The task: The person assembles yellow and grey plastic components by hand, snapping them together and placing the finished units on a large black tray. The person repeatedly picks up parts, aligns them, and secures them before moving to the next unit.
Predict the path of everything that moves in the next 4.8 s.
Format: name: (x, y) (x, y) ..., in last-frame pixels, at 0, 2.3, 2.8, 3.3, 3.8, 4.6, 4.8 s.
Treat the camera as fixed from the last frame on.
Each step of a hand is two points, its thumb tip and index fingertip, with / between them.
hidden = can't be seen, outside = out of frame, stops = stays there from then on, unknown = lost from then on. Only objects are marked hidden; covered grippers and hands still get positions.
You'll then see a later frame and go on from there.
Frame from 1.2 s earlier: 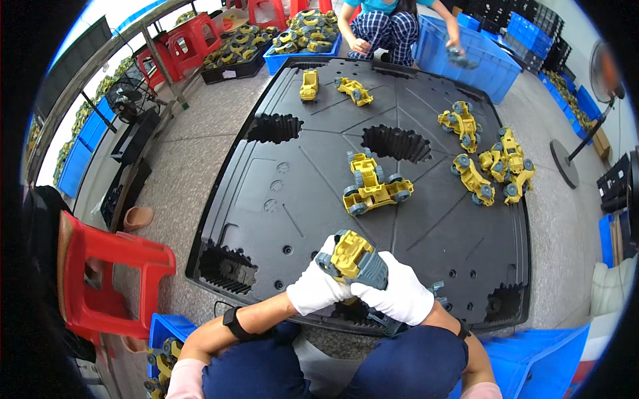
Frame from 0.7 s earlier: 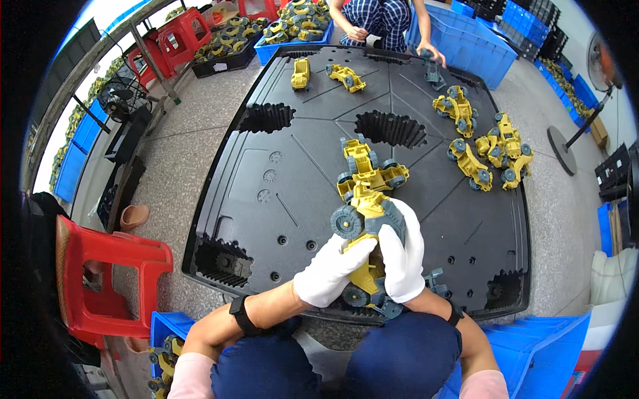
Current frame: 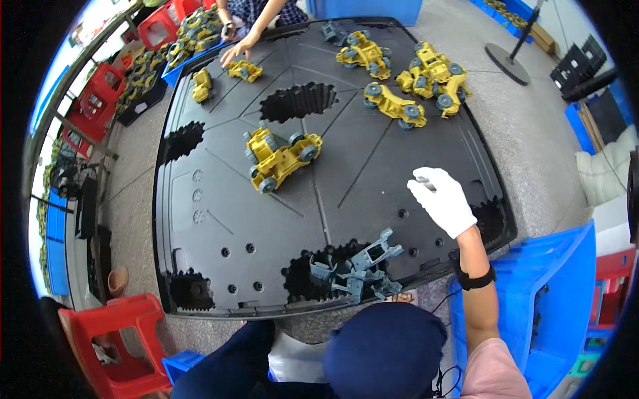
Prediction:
yellow toy truck chassis: (263, 147) (286, 257) (285, 245) (295, 243) (297, 246) (296, 255) (300, 243)
grey plastic truck shell: hidden (308, 245) (324, 216) (304, 263) (303, 263) (305, 272) (302, 251)
left hand: outside (281, 277)/(288, 249) (282, 268)/(283, 238) (292, 259)/(283, 233) (296, 262)/(281, 236) (306, 287)/(289, 245) (287, 280)/(297, 239)
right hand: (411, 186)/(417, 175) (306, 228)/(303, 216) (302, 242)/(314, 225) (291, 287)/(299, 267) (291, 290)/(301, 277) (284, 300)/(297, 263) (280, 274)/(288, 219)

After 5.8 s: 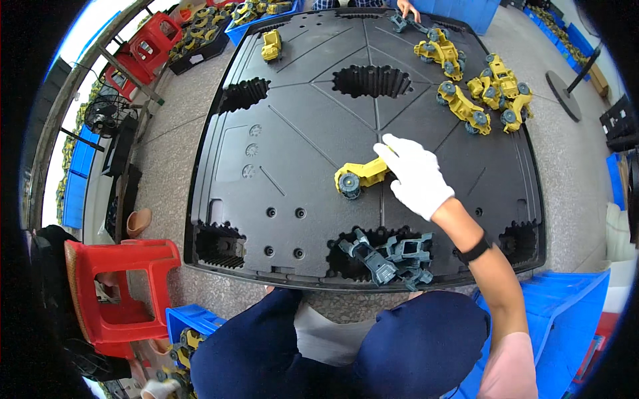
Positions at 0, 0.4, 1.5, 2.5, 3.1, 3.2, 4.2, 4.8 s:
yellow toy truck chassis: (369, 173) (369, 184) (291, 232) (319, 243) (341, 229) (342, 227) (343, 228) (331, 220)
grey plastic truck shell: (409, 248) (409, 248) (411, 249) (444, 203) (370, 232) (371, 233) (371, 244) (353, 217)
left hand: (177, 383)/(176, 390) (175, 386)/(172, 395) (293, 222)/(315, 205) (320, 248)/(337, 233) (351, 253)/(352, 217) (354, 251)/(352, 213) (363, 261)/(357, 216) (341, 250)/(348, 209)
right hand: (399, 176)/(386, 152) (383, 175)/(381, 169) (427, 239)/(439, 219) (447, 218)/(463, 185) (364, 252)/(376, 202) (364, 251)/(376, 203) (359, 266)/(371, 209) (358, 222)/(364, 174)

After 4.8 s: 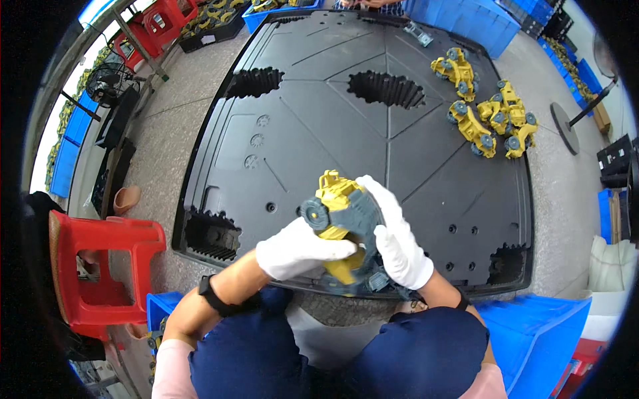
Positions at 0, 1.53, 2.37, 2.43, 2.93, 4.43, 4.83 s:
yellow toy truck chassis: (521, 137) (521, 137) (521, 137) (518, 136) (503, 151) (369, 238) (323, 216)
yellow toy truck chassis: (471, 129) (471, 129) (471, 129) (471, 129) (467, 126) (393, 136) (393, 136)
yellow toy truck chassis: hidden (490, 114) (490, 114) (490, 114) (484, 113) (382, 106) (382, 106)
left hand: (347, 256)/(354, 215) (133, 347)/(130, 360) (240, 213)/(242, 202) (240, 214)/(242, 203) (281, 216)/(277, 206) (360, 172)/(359, 197) (341, 231)/(346, 216)
right hand: (366, 230)/(375, 182) (477, 174)/(489, 162) (529, 122)/(532, 128) (522, 121)/(525, 122) (487, 143)/(498, 143) (390, 204)/(382, 191) (377, 226)/(385, 210)

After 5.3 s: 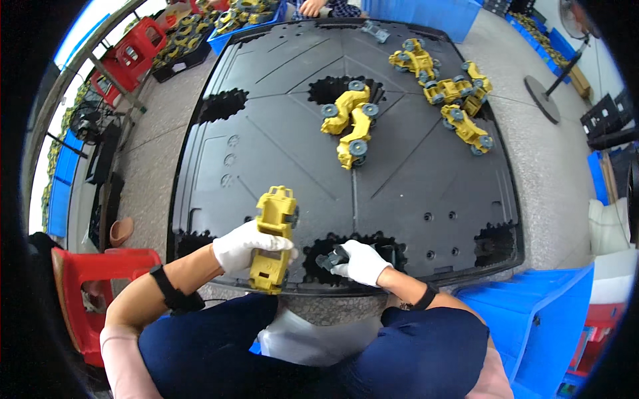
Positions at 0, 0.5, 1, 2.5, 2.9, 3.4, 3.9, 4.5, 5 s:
yellow toy truck chassis: (273, 239) (283, 235) (323, 228) (347, 216) (355, 222) (370, 203) (292, 184) outside hidden
grey plastic truck shell: (336, 259) (422, 217) (408, 207) (375, 239) (385, 249) (408, 182) (325, 185) hidden hidden
grey plastic truck shell: hidden (373, 260) (373, 260) (373, 260) (373, 260) (373, 260) (373, 260) (364, 260) (362, 244)
left hand: (290, 243)/(294, 232) (288, 202)/(308, 220) (337, 238)/(343, 217) (362, 253)/(358, 199) (362, 242)/(358, 197) (376, 192)/(359, 153) (280, 148)/(300, 164) outside (179, 368)/(169, 363)
right hand: (339, 269)/(341, 255) (419, 249)/(427, 225) (403, 218)/(415, 193) (363, 261)/(388, 213) (369, 268)/(399, 213) (390, 195)/(402, 151) (393, 185)/(397, 148) (377, 256)/(381, 251) (383, 253)/(387, 239)

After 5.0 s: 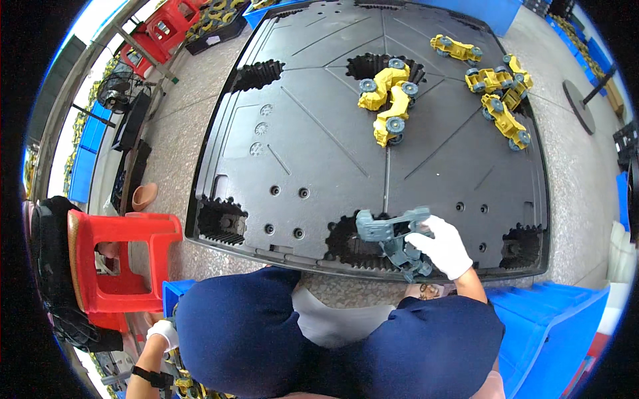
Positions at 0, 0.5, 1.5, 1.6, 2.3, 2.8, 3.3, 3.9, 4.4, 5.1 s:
yellow toy truck chassis: (394, 115) (394, 115) (406, 122) (406, 125) (411, 180) (417, 186) (426, 189) (433, 200) (426, 211) (443, 197)
grey plastic truck shell: (389, 225) (428, 212) (448, 184) (449, 181) (438, 173) (450, 194) (446, 219) (441, 231) (428, 242) (445, 228)
left hand: (183, 336)/(175, 330) (175, 322)/(168, 317) (406, 132)/(386, 130) (409, 137)/(391, 132) (399, 195)/(403, 158) (415, 200)/(422, 155) (416, 222)/(434, 176) (418, 225)/(445, 189) (411, 226)/(440, 200) (426, 232)/(456, 189)
right hand: (409, 238)/(415, 224) (445, 227)/(462, 193) (441, 183)/(449, 179) (442, 178)/(451, 173) (435, 185)/(446, 176) (433, 205)/(455, 194) (428, 229)/(453, 217) (424, 246)/(456, 213) (413, 252)/(441, 221) (424, 242)/(459, 198)

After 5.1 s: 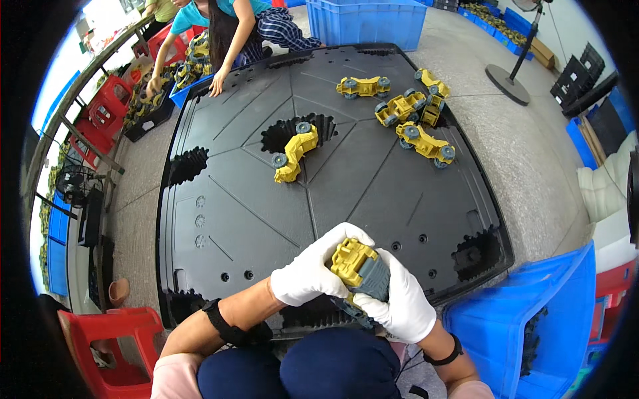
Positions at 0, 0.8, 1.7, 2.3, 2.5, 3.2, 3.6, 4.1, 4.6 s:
yellow toy truck chassis: (352, 263) (336, 252) (142, 387) hidden hidden hidden hidden hidden hidden
grey plastic truck shell: (372, 281) (346, 234) (148, 392) hidden hidden hidden hidden hidden hidden
yellow toy truck chassis: (296, 152) (296, 152) (296, 152) (296, 152) (296, 152) (304, 149) (250, 186) (224, 283) (266, 293)
grey plastic truck shell: (357, 305) (357, 305) (357, 305) (357, 305) (357, 305) (357, 305) (347, 300) (342, 301) (349, 267)
left hand: (347, 296)/(368, 248) (332, 234)/(321, 204) (120, 367)/(124, 359) (187, 397)/(169, 391) (186, 327)/(174, 314) (298, 176)/(289, 150) (232, 200)/(230, 180) (177, 249)/(207, 244) (220, 256)/(263, 252)
right hand: (353, 301)/(378, 251) (356, 227)/(339, 221) (304, 283)/(305, 272) (322, 288)/(321, 274) (353, 273)/(357, 258) (379, 280)/(382, 264) (347, 316)/(352, 303) (349, 313)/(353, 307) (353, 259)/(347, 244)

